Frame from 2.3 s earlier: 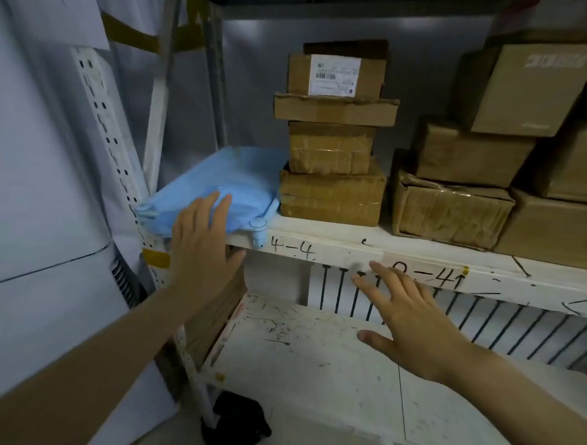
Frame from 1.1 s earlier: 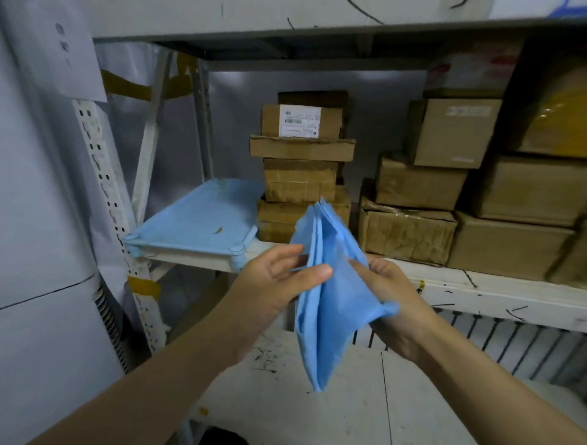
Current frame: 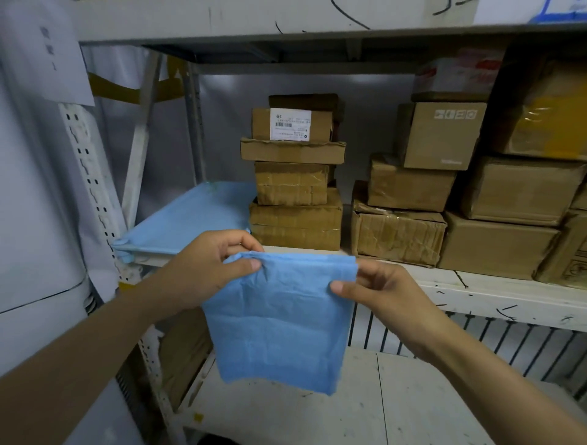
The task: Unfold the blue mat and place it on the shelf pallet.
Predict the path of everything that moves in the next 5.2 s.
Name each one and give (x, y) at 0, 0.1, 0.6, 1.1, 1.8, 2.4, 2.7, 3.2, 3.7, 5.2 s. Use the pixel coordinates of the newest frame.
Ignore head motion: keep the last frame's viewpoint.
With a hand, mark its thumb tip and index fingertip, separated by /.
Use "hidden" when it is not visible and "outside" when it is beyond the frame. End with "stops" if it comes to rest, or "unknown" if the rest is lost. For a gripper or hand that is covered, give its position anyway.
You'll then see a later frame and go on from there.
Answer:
blue and white mat: (280, 319) (280, 322) (312, 365) (321, 373) (299, 386) (325, 393) (354, 401) (355, 420) outside outside
left hand: (259, 262)/(265, 259) (255, 255)/(258, 246) (335, 309)/(324, 279) (344, 326)/(341, 289) (285, 297)/(299, 304) (311, 293)/(313, 294) (313, 290)/(311, 294) (281, 311)/(302, 306) (331, 358)/(297, 360) (172, 364)/(185, 372)
right hand: (330, 283)/(324, 267) (329, 281)/(322, 286) (345, 256)/(325, 284) (350, 292)/(344, 299) (333, 313)/(336, 301) (321, 307)/(327, 322) (345, 297)/(342, 320) (369, 297)/(373, 299) (425, 364)/(419, 361) (382, 370)/(368, 375)

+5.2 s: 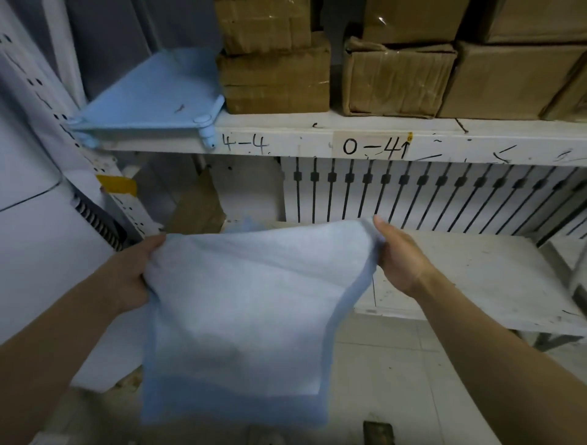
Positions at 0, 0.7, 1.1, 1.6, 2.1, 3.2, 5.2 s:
blue and white mat: (248, 317) (278, 286) (286, 265) (271, 257) (242, 241) (169, 239) (162, 98)
left hand: (169, 234)/(183, 241) (191, 241)/(183, 253) (200, 256)/(186, 259) (166, 240)/(171, 235) (144, 231)/(144, 221) (132, 227)/(92, 220) (151, 46)/(135, 31)
right hand: (372, 222)/(358, 230) (380, 230)/(374, 228) (386, 204)/(375, 199) (378, 195)/(361, 192) (343, 206)/(345, 197) (218, 168)/(226, 189) (214, 63)/(228, 29)

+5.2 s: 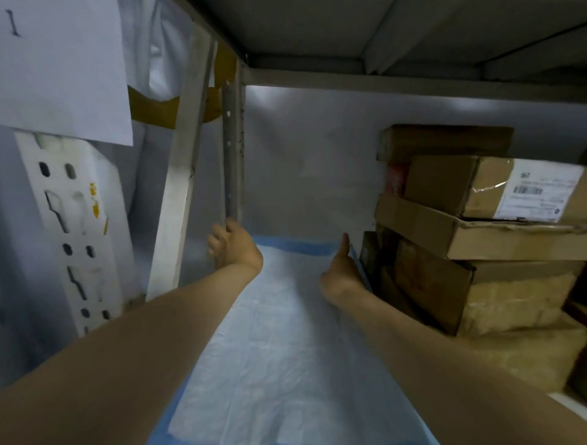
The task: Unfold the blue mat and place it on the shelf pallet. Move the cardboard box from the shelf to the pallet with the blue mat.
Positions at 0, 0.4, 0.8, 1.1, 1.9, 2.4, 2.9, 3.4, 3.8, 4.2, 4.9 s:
blue and white mat: (289, 349) (291, 363) (291, 359) (294, 354) (284, 357) stops
small cardboard box with white label: (500, 188) (500, 188) (500, 188) (500, 188) (500, 188) (500, 188) (512, 191) (512, 88) (329, 106) (311, 160) (287, 191)
wide flat cardboard box: (477, 234) (477, 234) (477, 234) (477, 234) (477, 234) (477, 234) (483, 235) (506, 197) (376, 241) (276, 272) (284, 266)
left hand: (247, 245)/(229, 227) (310, 352)/(292, 299) (313, 348)/(293, 295) (311, 344)/(292, 292) (430, 191)/(373, 219) (546, 166)/(411, 140) (556, 199)/(455, 177) (573, 68)/(428, 71) (337, 90)/(235, 105) (318, 151)/(231, 146) (281, 191)/(229, 176)
right hand: (325, 271)/(342, 234) (336, 320)/(332, 296) (338, 314)/(333, 296) (345, 325)/(337, 307) outside outside/(579, 205) (585, 213)/(565, 229) outside (563, 213)/(517, 223) (389, 276)/(366, 280) unknown

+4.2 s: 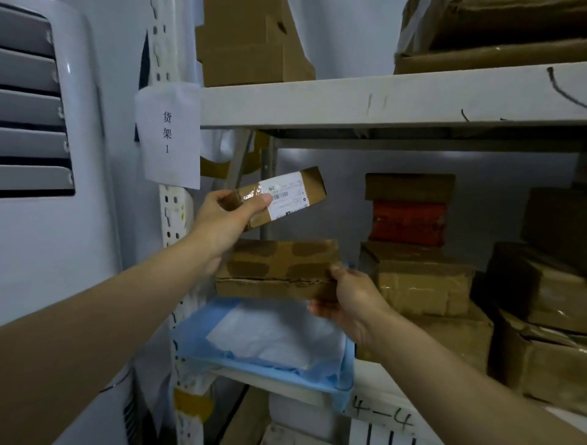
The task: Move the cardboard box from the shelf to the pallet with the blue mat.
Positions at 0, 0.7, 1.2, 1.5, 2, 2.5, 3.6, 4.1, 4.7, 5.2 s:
small cardboard box with white label: (278, 196) (290, 217) (289, 229) (302, 246) (302, 255) (296, 252) stops
wide flat cardboard box: (278, 270) (295, 275) (303, 278) (299, 288) stops
medium taped cardboard box: (417, 280) (417, 280) (417, 280) (417, 280) (417, 280) (417, 280) (390, 241) (353, 269) (353, 271) (289, 233)
large taped cardboard box: (445, 338) (445, 338) (445, 338) (445, 338) (445, 338) (445, 338) (445, 338) (415, 326) (412, 321) (423, 270)
left hand: (271, 192)/(243, 190) (284, 216)/(257, 207) (286, 231)/(261, 220) (292, 250)/(278, 232) (285, 264)/(282, 242) (284, 242)/(275, 228) (395, 243)/(339, 203) (356, 271)/(304, 238) (354, 274)/(305, 235) (294, 236)/(240, 209)

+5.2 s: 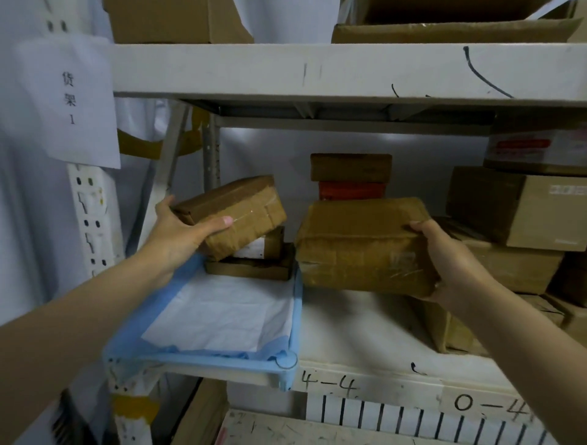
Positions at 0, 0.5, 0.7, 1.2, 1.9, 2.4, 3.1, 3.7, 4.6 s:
medium taped cardboard box: (231, 216) (198, 210) (201, 201) (203, 211) (240, 201) (247, 211) stops
large taped cardboard box: (365, 246) (287, 265) (242, 276) (236, 291) (239, 300) stops
shallow brown cardboard box: (351, 168) (351, 168) (351, 168) (351, 168) (351, 168) (351, 168) (351, 167) (349, 168) (282, 181)
red box: (351, 191) (351, 191) (351, 191) (351, 191) (351, 191) (351, 191) (351, 191) (350, 203) (367, 216)
left hand: (236, 218)/(176, 191) (195, 211)/(137, 188) (200, 200)/(143, 178) (199, 213)/(154, 192) (234, 201)/(221, 182) (243, 208)/(221, 184) (324, 148)/(314, 158) (324, 147)/(320, 167) (248, 167)/(252, 175)
right hand: (410, 222)/(414, 236) (322, 239)/(328, 252) (273, 241)/(276, 259) (265, 264)/(275, 273) (262, 208)/(269, 196) (271, 222)/(280, 209) (387, 168)/(383, 178) (388, 184)/(378, 193) (395, 192)/(388, 206)

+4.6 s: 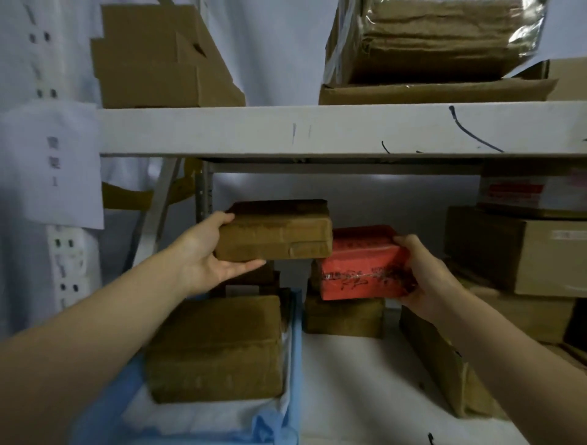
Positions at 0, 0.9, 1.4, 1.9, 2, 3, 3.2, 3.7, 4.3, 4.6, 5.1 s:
shallow brown cardboard box: (274, 231) (217, 301) (206, 309) stops
red box: (364, 263) (336, 276) (315, 263) (265, 226) (263, 222) (244, 226) stops
small creased cardboard box: (316, 277) (316, 277) (316, 277) (316, 277) (316, 277) (316, 277) (316, 277) (348, 273) (359, 255) (361, 239) (300, 231)
left hand: (239, 220)/(243, 226) (176, 280)/(171, 298) (217, 261)/(188, 234) (228, 231)/(225, 212) (218, 232)/(206, 209) (199, 238)/(197, 230) (241, 221)/(240, 216) (330, 254)/(305, 267) (324, 226)/(317, 244) (345, 225)/(332, 237) (281, 216)/(279, 226)
right hand: (392, 239)/(385, 253) (367, 249)/(365, 260) (348, 238)/(339, 250) (304, 210)/(301, 227) (299, 208)/(296, 222) (278, 201)/(277, 221) (324, 202)/(323, 215) (377, 260)/(380, 265) (384, 231)/(381, 244) (403, 225)/(389, 229) (358, 292)/(363, 308)

